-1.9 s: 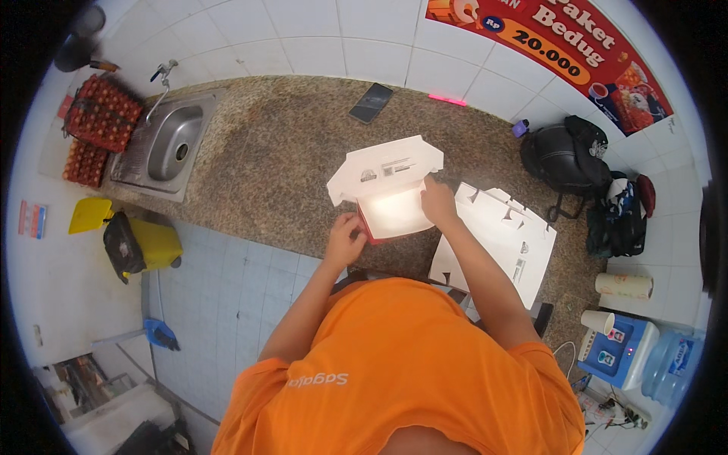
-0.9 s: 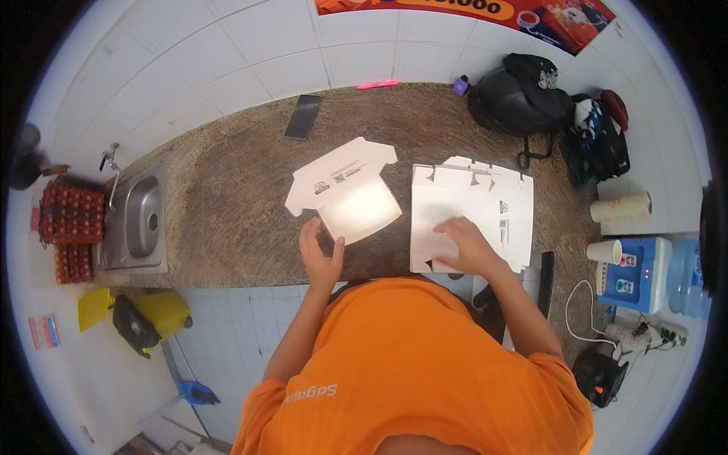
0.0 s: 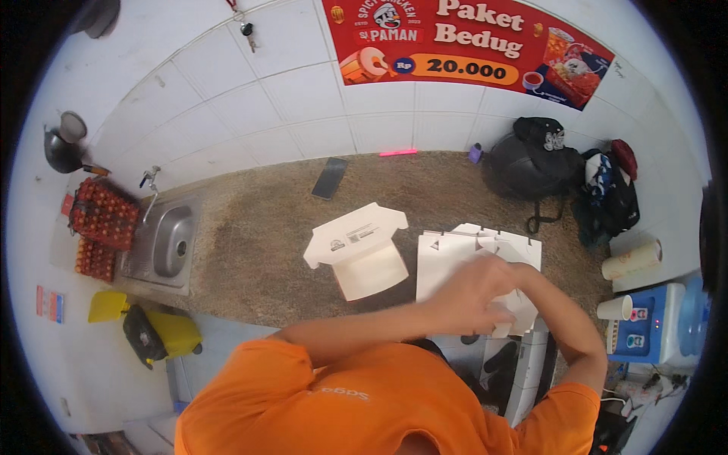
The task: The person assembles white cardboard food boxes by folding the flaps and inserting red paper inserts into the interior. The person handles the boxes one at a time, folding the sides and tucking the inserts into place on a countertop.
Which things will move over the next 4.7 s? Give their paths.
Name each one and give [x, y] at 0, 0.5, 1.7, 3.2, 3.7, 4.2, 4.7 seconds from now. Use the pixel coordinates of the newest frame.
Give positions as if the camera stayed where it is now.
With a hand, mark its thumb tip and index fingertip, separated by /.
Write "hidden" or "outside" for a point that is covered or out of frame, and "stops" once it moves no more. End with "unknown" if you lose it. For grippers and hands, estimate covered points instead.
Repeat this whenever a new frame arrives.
red and white cardboard food box: [478, 279] [491, 259] [440, 237] [361, 262] [342, 260] [380, 264] [363, 288]
left hand: [514, 316]/[509, 280] [474, 256]/[477, 261] [441, 265]/[451, 249] [334, 253]/[343, 241] [343, 274]/[347, 258] [381, 302]/[387, 293] [376, 309]/[369, 270]
right hand: [483, 317]/[490, 302] [463, 307]/[481, 287] [447, 276]/[467, 246] [383, 315]/[400, 308] [370, 310]/[378, 296] [393, 295]/[406, 264] [397, 308]/[400, 307]

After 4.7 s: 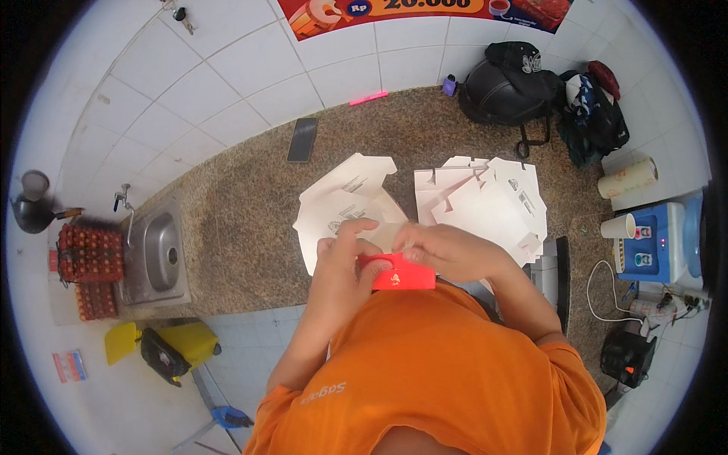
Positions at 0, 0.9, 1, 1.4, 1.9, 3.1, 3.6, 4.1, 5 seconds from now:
red and white cardboard food box: [370, 245] [357, 191] [350, 191] [343, 208] [354, 206] [373, 196] stops
red and white cardboard food box: [491, 213] [491, 213] [491, 213] [491, 213] [491, 213] [512, 216] [511, 181] [479, 180] [444, 169]
left hand: [383, 263]/[367, 223] [349, 247]/[336, 232] [349, 247]/[339, 234] [347, 250]/[343, 235] [343, 252]/[340, 235] [440, 247]/[441, 201] [476, 197]/[481, 153] [457, 144]/[465, 135] [470, 179]/[469, 165]
right hand: [407, 258]/[408, 255] [387, 196]/[393, 179] [389, 194]/[393, 178] [397, 194]/[398, 183] [379, 199]/[392, 190] [521, 265]/[508, 255] [590, 218]/[582, 208] [477, 242]/[498, 225] [483, 205]/[492, 187]

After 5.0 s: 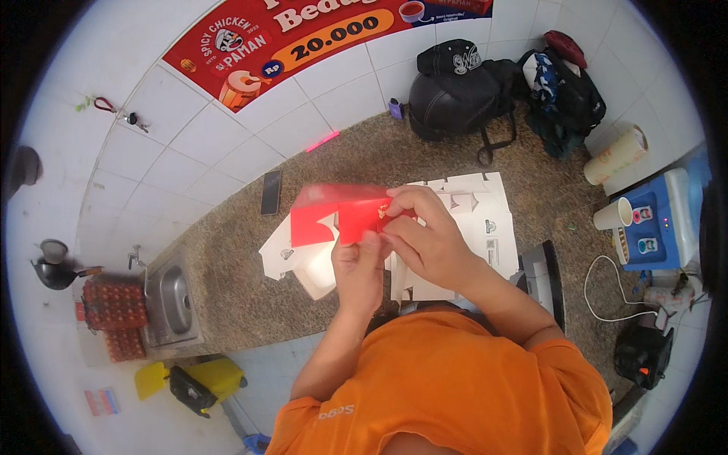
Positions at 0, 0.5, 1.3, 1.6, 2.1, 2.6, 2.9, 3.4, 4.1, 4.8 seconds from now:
red and white cardboard food box: [353, 218] [346, 266] [322, 271] [280, 309] [288, 302] [297, 297] [302, 291] [323, 286] [353, 290] [320, 229]
left hand: [368, 227]/[373, 210] [353, 284]/[350, 274] [355, 334]/[354, 293] [284, 288]/[300, 269] [304, 304]/[310, 280] [321, 301]/[327, 276] [324, 306]/[328, 299] [326, 311]/[311, 282] [341, 313]/[329, 289] [319, 282]/[307, 266]
right hand: [386, 250]/[389, 232] [388, 271]/[394, 259] [394, 270]/[384, 227] [321, 352]/[300, 316] [324, 310]/[308, 277] [343, 311]/[326, 286] [367, 318]/[350, 271] [355, 298]/[348, 276] [399, 247]/[403, 227] [356, 223]/[357, 212]

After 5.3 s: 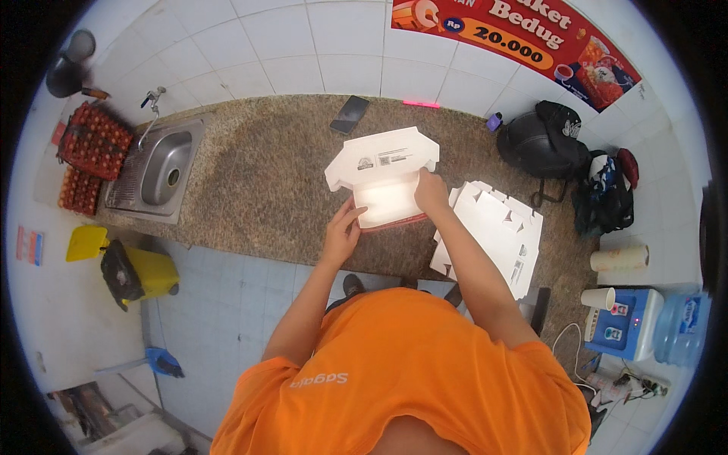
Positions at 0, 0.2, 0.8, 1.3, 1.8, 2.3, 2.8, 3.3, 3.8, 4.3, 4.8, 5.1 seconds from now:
red and white cardboard food box: [491, 239] [491, 239] [488, 243] [507, 258] [531, 214] [522, 205] [497, 240] [532, 209] [507, 200] [495, 201] [499, 224] [478, 229]
left hand: [355, 222]/[363, 202] [357, 221]/[361, 205] [362, 222]/[357, 203] [486, 262]/[488, 250] [522, 212]/[529, 209] [508, 221]/[514, 214] [464, 242]/[471, 215] [458, 204]/[442, 175] [466, 184]/[471, 178] [475, 195]/[480, 198] [466, 247]/[470, 240] [464, 247]/[471, 217]
right hand: [423, 183]/[422, 179] [418, 183]/[420, 181] [464, 291]/[467, 267] [494, 262]/[497, 258] [521, 249]/[547, 230] [509, 246]/[535, 220] [484, 255]/[492, 242] [538, 244]/[548, 227] [474, 247]/[487, 238] [485, 243]/[493, 239] [503, 240]/[518, 213] [488, 251]/[491, 246]

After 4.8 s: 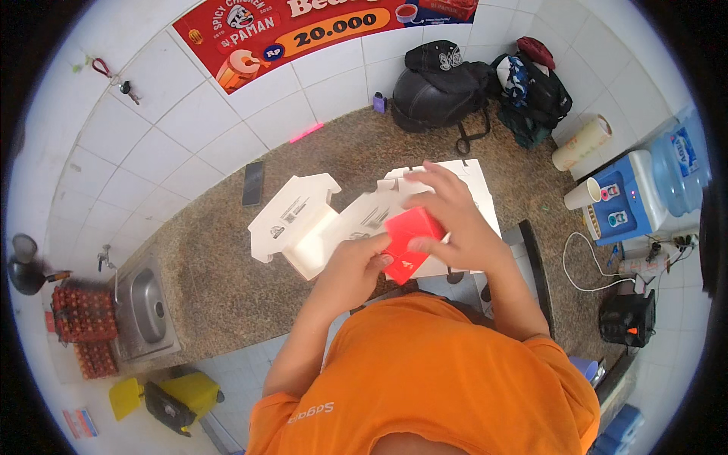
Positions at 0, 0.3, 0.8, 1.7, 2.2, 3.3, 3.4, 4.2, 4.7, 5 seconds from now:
red and white cardboard food box: [387, 233] [361, 254] [358, 255] [303, 221] [301, 229] [298, 221] stops
red and white cardboard food box: [461, 205] [461, 205] [461, 205] [461, 205] [461, 205] [462, 226] [465, 222] [522, 184] [511, 237] [491, 255]
left hand: [389, 258]/[389, 250] [380, 264]/[369, 234] [382, 311]/[388, 306] [308, 268]/[294, 254] [309, 273]/[304, 258] [426, 244]/[426, 221] [427, 242]/[428, 218] [419, 217]/[429, 204] [393, 250]/[402, 242] [393, 258]/[393, 229]
right hand: [413, 237]/[413, 201] [406, 254]/[408, 246] [394, 228]/[401, 192] [348, 205]/[343, 193] [344, 204]/[344, 196] [434, 245]/[434, 234] [434, 240]/[434, 227] [433, 233]/[443, 206] [434, 239]/[428, 217] [420, 275]/[414, 258]

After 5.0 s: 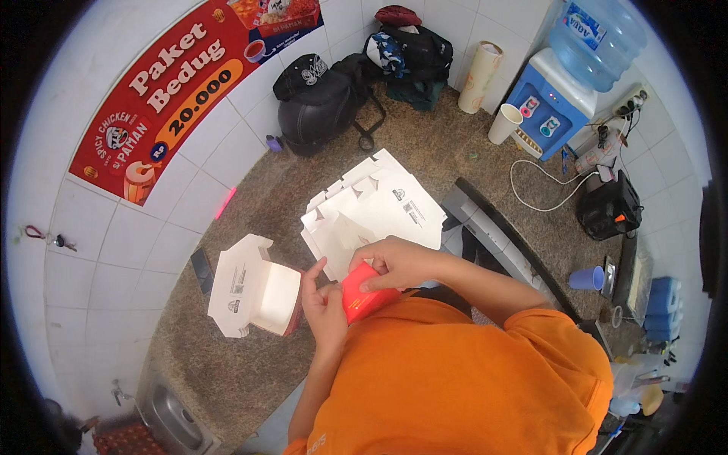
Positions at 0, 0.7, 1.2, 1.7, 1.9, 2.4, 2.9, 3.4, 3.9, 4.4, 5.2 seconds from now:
red and white cardboard food box: [362, 273] [332, 225] [305, 234] [286, 280] [283, 275] [331, 275] [314, 296] [303, 236] [257, 258] [264, 269] [267, 281]
left hand: [337, 284]/[325, 260] [300, 281]/[284, 260] [275, 263]/[273, 249] [277, 274]/[268, 262] [270, 277]/[270, 262] [334, 293]/[328, 275] [329, 300]/[322, 288] [310, 330]/[292, 330] [275, 322]/[259, 318] [280, 327]/[263, 321] [281, 329]/[270, 320]
right hand: [367, 288]/[356, 276] [391, 205]/[384, 195] [326, 303]/[322, 284] [309, 268]/[306, 267] [319, 287]/[314, 283] [341, 264]/[335, 242] [336, 292]/[336, 292] [310, 234]/[305, 215] [277, 254]/[271, 236] [282, 253]/[275, 243] [277, 263]/[282, 251]

